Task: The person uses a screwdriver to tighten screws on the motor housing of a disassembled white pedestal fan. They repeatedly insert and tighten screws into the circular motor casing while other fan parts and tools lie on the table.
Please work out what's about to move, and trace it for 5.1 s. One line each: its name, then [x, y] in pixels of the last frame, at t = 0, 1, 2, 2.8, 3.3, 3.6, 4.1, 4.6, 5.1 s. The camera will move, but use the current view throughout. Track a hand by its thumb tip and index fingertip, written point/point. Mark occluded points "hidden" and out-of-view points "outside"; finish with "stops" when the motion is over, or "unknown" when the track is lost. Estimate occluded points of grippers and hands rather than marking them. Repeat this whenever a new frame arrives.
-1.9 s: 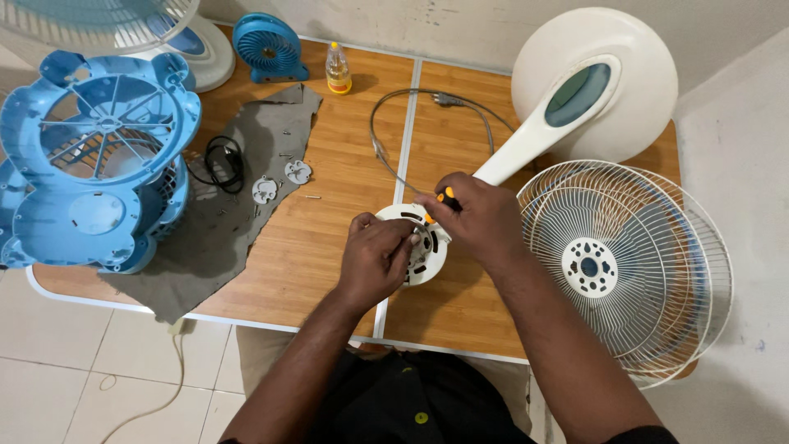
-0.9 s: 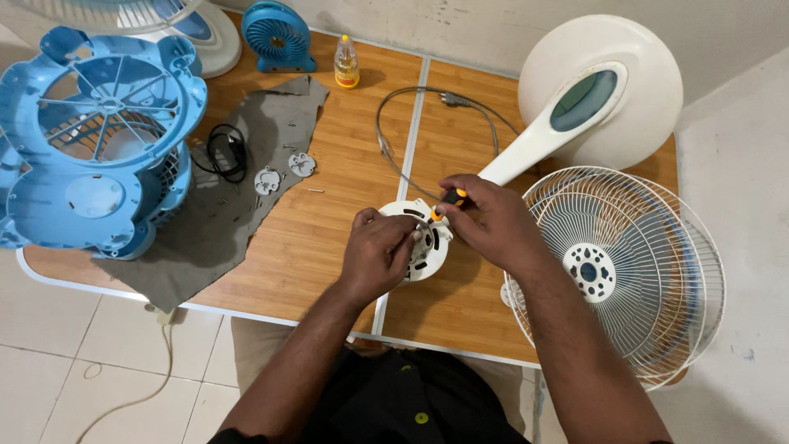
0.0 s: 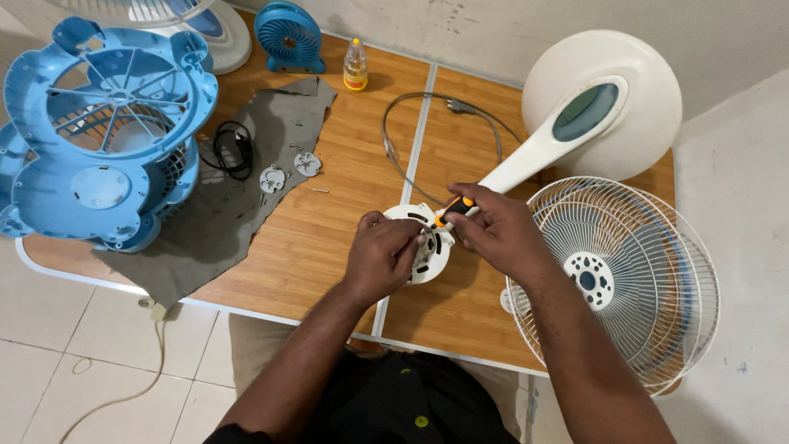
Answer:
orange and black screwdriver: [454, 211] [448, 214] [453, 211] [448, 217] [456, 218] [455, 218] [481, 225] [498, 238] [491, 229]
left hand: [419, 241]/[421, 233] [420, 243]/[422, 235] [422, 243]/[425, 234] [426, 247]/[427, 239] [427, 248]/[428, 240] [427, 248]/[428, 239] [430, 262]/[412, 216] [424, 268]/[384, 212] [330, 190]/[326, 182]
right hand: [451, 223]/[452, 193] [447, 223]/[445, 187] [445, 217]/[460, 187] [446, 225]/[450, 191] [452, 224]/[458, 196] [451, 225]/[456, 188] [481, 220]/[491, 199] [510, 233]/[519, 218] [502, 224]/[509, 214]

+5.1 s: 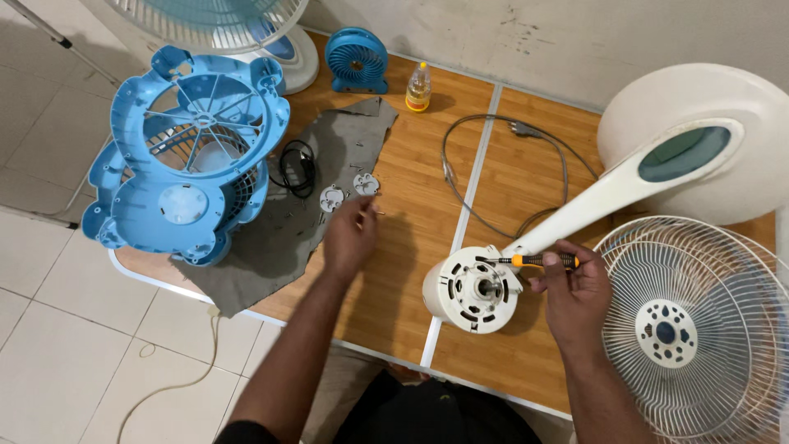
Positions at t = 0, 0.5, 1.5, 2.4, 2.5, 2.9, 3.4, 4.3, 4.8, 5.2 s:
orange and black screwdriver: [536, 260] [536, 256] [535, 257] [519, 265] [519, 266] [520, 268] [503, 245] [488, 242] stops
small metal screw: hidden hidden hidden [439, 256] [442, 258] [459, 265] [467, 253] [460, 255] stops
left hand: [374, 207]/[370, 198] [350, 157]/[356, 147] [345, 158]/[347, 148] [434, 256]/[445, 251] [439, 260]/[450, 254] [457, 269]/[466, 262] [463, 256]/[471, 249] [453, 259]/[462, 251] [446, 276]/[450, 237] [448, 264]/[455, 250]
right hand: [549, 257]/[558, 246] [548, 251]/[552, 241] [549, 253]/[555, 245] [530, 269]/[540, 250] [529, 273]/[542, 252] [526, 280]/[542, 253] [497, 254]/[507, 223] [481, 246]/[485, 213] [479, 247]/[483, 216] [484, 248]/[491, 219]

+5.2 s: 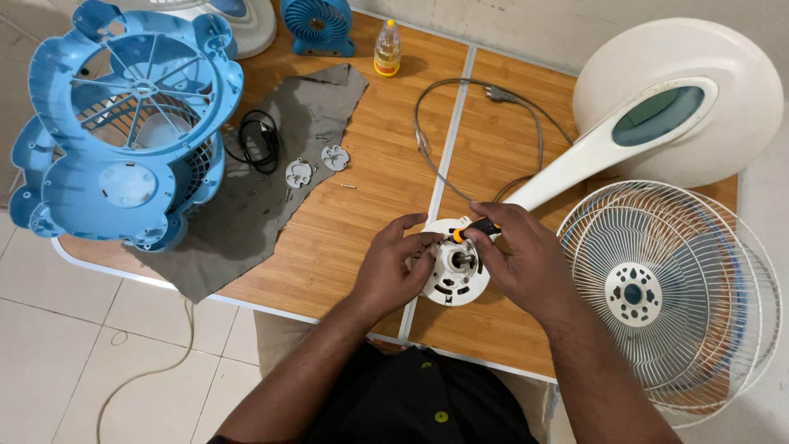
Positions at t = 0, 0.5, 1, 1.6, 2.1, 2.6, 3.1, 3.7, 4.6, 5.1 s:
orange and black screwdriver: [473, 231] [476, 230] [477, 228] [474, 230] [470, 233] [467, 233] [462, 226] [454, 226] [462, 227] [455, 231]
left hand: [432, 253]/[438, 237] [437, 247]/[437, 237] [437, 246]/[437, 236] [433, 255]/[437, 236] [435, 248]/[438, 235] [433, 247]/[439, 233] [459, 314]/[422, 216] stops
right hand: [470, 238]/[476, 206] [470, 238]/[478, 207] [473, 235]/[482, 206] [468, 238]/[476, 208] [462, 243]/[466, 215] [458, 244]/[464, 218] [457, 236]/[468, 207] [438, 234]/[442, 195] [454, 218]/[470, 179] [449, 227]/[451, 179]

